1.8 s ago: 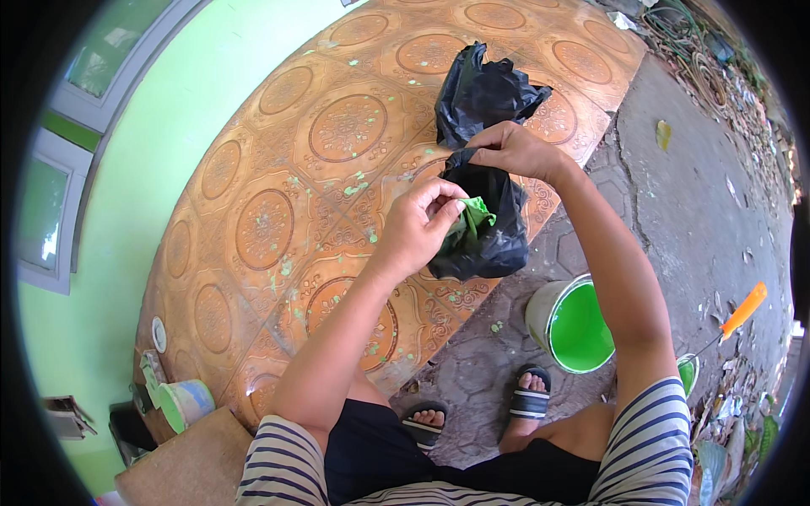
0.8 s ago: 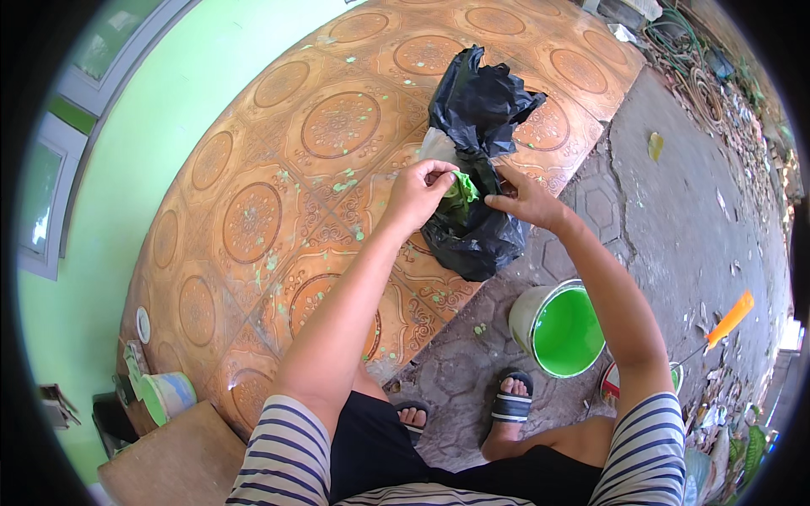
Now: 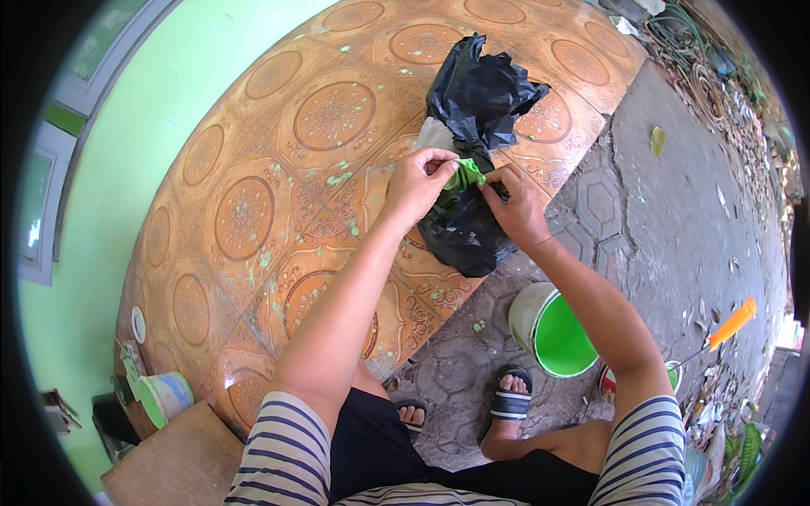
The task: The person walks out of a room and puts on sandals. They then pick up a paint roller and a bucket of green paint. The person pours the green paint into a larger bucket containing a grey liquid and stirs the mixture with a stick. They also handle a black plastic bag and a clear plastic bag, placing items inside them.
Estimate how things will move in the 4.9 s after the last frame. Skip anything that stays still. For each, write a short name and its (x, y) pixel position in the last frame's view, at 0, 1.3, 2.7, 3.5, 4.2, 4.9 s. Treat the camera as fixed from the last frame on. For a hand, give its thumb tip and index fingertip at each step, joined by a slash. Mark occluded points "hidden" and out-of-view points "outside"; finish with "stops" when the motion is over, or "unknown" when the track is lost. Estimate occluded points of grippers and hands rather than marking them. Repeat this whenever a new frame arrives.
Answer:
black plastic bag with green contents: (466, 234) (471, 237) (477, 198) stops
green paint-covered plastic bag: (464, 177) (461, 197) (469, 164) (463, 180) stops
green-tipped stick: hidden hidden (409, 231) (409, 231) (385, 260) (320, 245)
left hand: (455, 164)/(454, 160) (418, 179)/(415, 175) (472, 193)/(453, 165) (453, 191)/(444, 167) (384, 271)/(364, 262) (304, 266)/(297, 267)
right hand: (486, 187)/(489, 179) (506, 199)/(508, 193) (480, 158)/(479, 155) (519, 188)/(521, 177) (611, 396)/(609, 386) (642, 461)/(640, 454)

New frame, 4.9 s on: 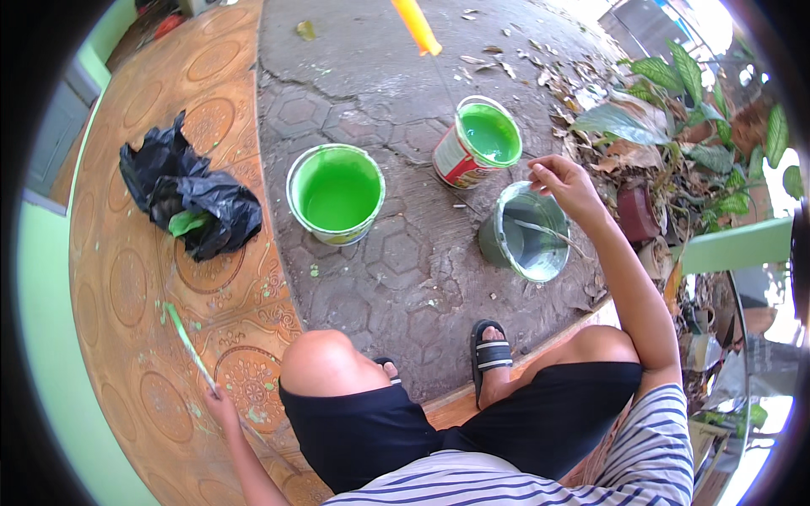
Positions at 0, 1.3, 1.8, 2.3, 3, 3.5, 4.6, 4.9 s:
green-tipped stick: (196, 358) (236, 327) stops
grey bucket: (525, 233) (511, 235) (503, 239) (481, 236) stops
wooden stirring stick: (544, 231) (537, 246) (527, 255) (502, 251) stops
red and white paint bucket: (478, 142) (478, 142) (478, 142) (478, 142) (482, 143) (475, 142) (496, 133) (498, 134)
paint roller with orange handle: (416, 25) (416, 25) (416, 25) (416, 25) (376, 28) (369, 30) (324, 54) (319, 66)
left hand: (215, 383)/(216, 390) (259, 376)/(263, 380) (257, 369)/(261, 373) (274, 213)/(273, 219) (469, 125)/(438, 131) (452, 128)/(443, 132) (469, 120)/(460, 117) (473, 121)/(462, 118)
right hand: (537, 168)/(531, 169) (557, 239)/(561, 234) (549, 250)/(552, 246) (524, 249)/(530, 246) (512, 145)/(513, 158) (501, 155)/(496, 159) (529, 152)/(522, 144) (530, 156)/(525, 145)

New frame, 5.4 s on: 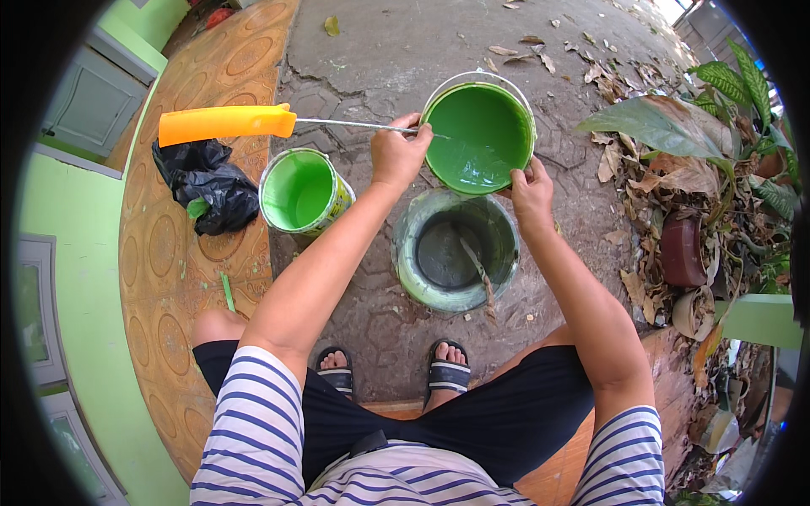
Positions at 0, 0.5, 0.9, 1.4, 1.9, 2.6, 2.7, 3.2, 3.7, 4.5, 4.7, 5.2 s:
black plastic bag: (187, 157) (187, 157) (187, 157) (187, 157) (187, 157) (187, 157) (187, 157) (187, 157) (189, 146) (197, 152) (184, 161) (161, 235)
grey bucket: (456, 249) (456, 249) (456, 249) (456, 249) (456, 249) (433, 241) (425, 240) (419, 242) (362, 242) stops
wooden stirring stick: (478, 269) (478, 269) (478, 269) (478, 269) (478, 269) (451, 257) (445, 247) (456, 250) (444, 248) (454, 258) (444, 251) (452, 253)
paint roller with orange handle: (228, 123) (237, 127) (286, 50) (338, 41) (346, 31) stops
left hand: (429, 126)/(419, 117) (433, 129)/(424, 121) (434, 121)/(431, 121) (451, 127)/(443, 134) (425, 194)/(403, 195) (390, 244)/(377, 246) (384, 244)/(373, 243) (375, 245)/(360, 241) (169, 153)/(165, 154) (153, 166)/(151, 170) (141, 188)/(141, 190) (115, 232)/(117, 237)
right hand: (515, 168)/(516, 151) (516, 172)/(515, 156) (513, 155)/(512, 149) (516, 159)/(512, 159) (516, 156)/(536, 158) (479, 286)/(482, 269) (478, 267)/(482, 253) (494, 281)/(511, 270) (478, 297)/(506, 271) (486, 299)/(498, 274) (482, 292)/(493, 271) (493, 277)/(504, 252)

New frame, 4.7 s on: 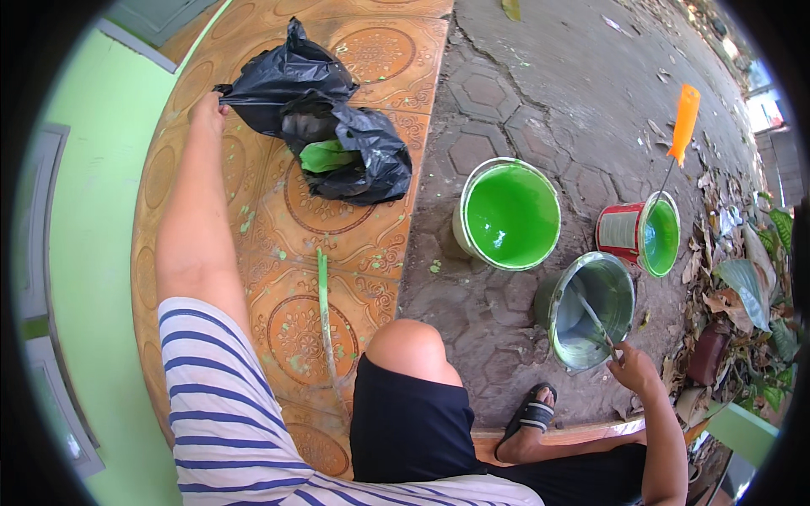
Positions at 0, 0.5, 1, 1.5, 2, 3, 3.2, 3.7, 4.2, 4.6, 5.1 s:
black plastic bag: (285, 76) (229, 162) (241, 272) (295, 367) (305, 365) (319, 365) (320, 355) (318, 352) (316, 372) (310, 370) (310, 370)
knotted clear plastic bag with grey end: hidden hidden hidden hidden hidden hidden hidden hidden (258, 397) (216, 435) (622, 406)
left hand: (220, 90)/(218, 93) (167, 144)/(168, 151) (205, 327)/(207, 324) (309, 428)/(315, 423) (252, 385)/(246, 384) (268, 357)/(267, 359) (270, 381)/(268, 384) (340, 361)/(330, 352) (231, 407)/(239, 395) (138, 451)/(134, 426) (606, 498)/(619, 428)
right hand: (611, 365)/(620, 349) (622, 355)/(631, 335) (633, 326)/(641, 306) (621, 329)/(628, 306) (612, 322)/(617, 299) (374, 376)/(365, 372) (381, 368)/(377, 365) (378, 385)/(371, 378) (372, 388)/(363, 375) (368, 410)/(369, 382) (638, 347)/(627, 321)

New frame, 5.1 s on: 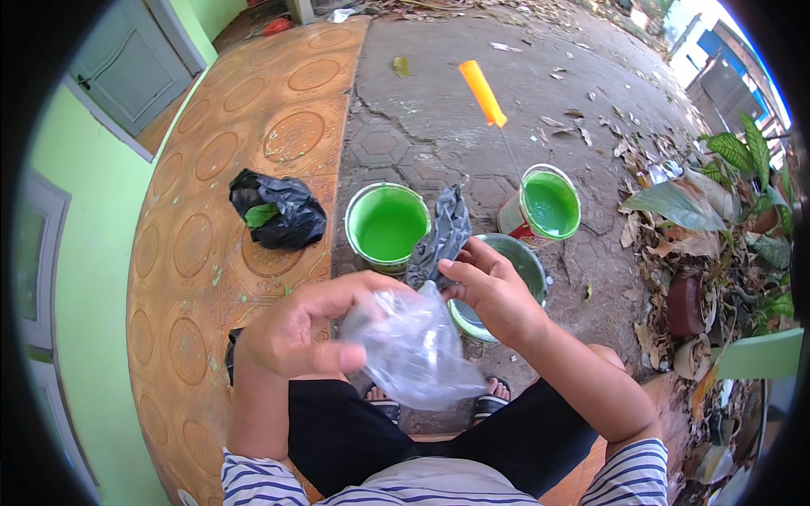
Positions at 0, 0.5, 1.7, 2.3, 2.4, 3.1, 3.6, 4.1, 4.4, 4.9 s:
grey bucket: (513, 272) (513, 272) (513, 272) (513, 272) (513, 272) (513, 272) (487, 286) (502, 297) (541, 311) (588, 312)
wooden stirring stick: (510, 302) (510, 302) (510, 302) (510, 302) (510, 302) (510, 302) (508, 291) (531, 292) (567, 299) (610, 303)
knotted clear plastic bag with grey end: (424, 304) (464, 311) (455, 273) (443, 283) (437, 280) (368, 244) (359, 245) (362, 246) (365, 254) (382, 267)
left hand: (362, 349)/(398, 308) (449, 243)/(447, 235) (430, 225)/(431, 226) (444, 230)/(443, 221) (436, 226)/(435, 220) (339, 170)/(338, 165) (328, 174)/(328, 169) (334, 171)/(335, 166) (352, 183)/(353, 177) (370, 197)/(370, 189)
right hand: (448, 263)/(438, 250) (462, 283)/(454, 265) (467, 231)/(468, 233) (467, 230)/(471, 224) (469, 223)/(468, 223) (528, 301)/(541, 317) (525, 312)/(530, 314) (549, 308)/(562, 299) (592, 313)/(602, 300) (626, 313)/(641, 297)

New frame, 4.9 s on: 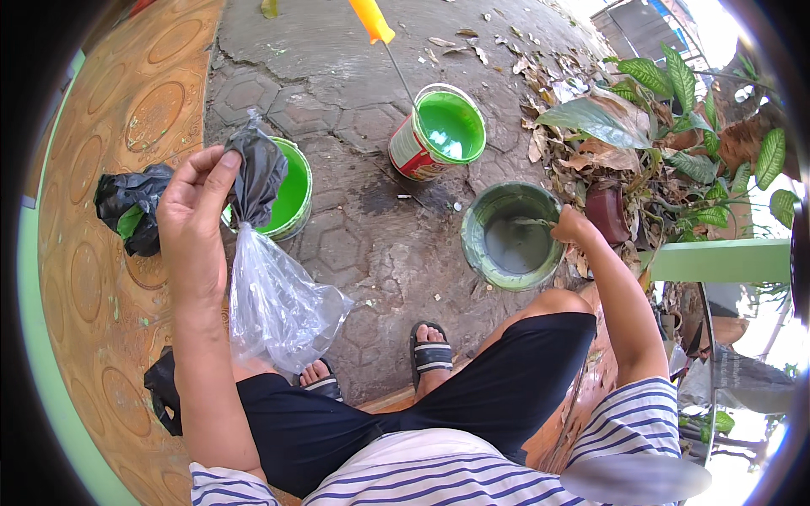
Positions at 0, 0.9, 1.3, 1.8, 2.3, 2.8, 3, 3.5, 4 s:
grey bucket: (513, 235) (558, 227) (571, 228) (576, 228) (576, 233) (515, 230) (471, 239) (423, 247) (423, 246)
wooden stirring stick: (534, 223) (572, 225) (581, 227) (585, 228) (590, 233) (534, 224) (490, 230) (445, 236) (449, 237)
knotted clear plastic bag with grey end: (263, 250) (295, 239) (311, 233) (324, 224) (336, 215) (308, 243) (291, 252) (285, 270) (302, 272)
left hand: (226, 162)/(226, 151) (262, 149)/(258, 137) (276, 147)/(273, 136) (289, 143)/(287, 132) (305, 132)/(304, 121) (272, 154)/(268, 139) (257, 163)/(253, 147) (268, 182)/(270, 173) (292, 173)/(290, 171)
right hand: (553, 231)/(566, 213) (588, 233)/(586, 232) (598, 227)/(597, 222) (602, 222)/(601, 216) (609, 236)/(609, 234) (559, 236)/(558, 223) (516, 244)/(517, 231) (466, 255)/(473, 236) (430, 183)/(424, 169)

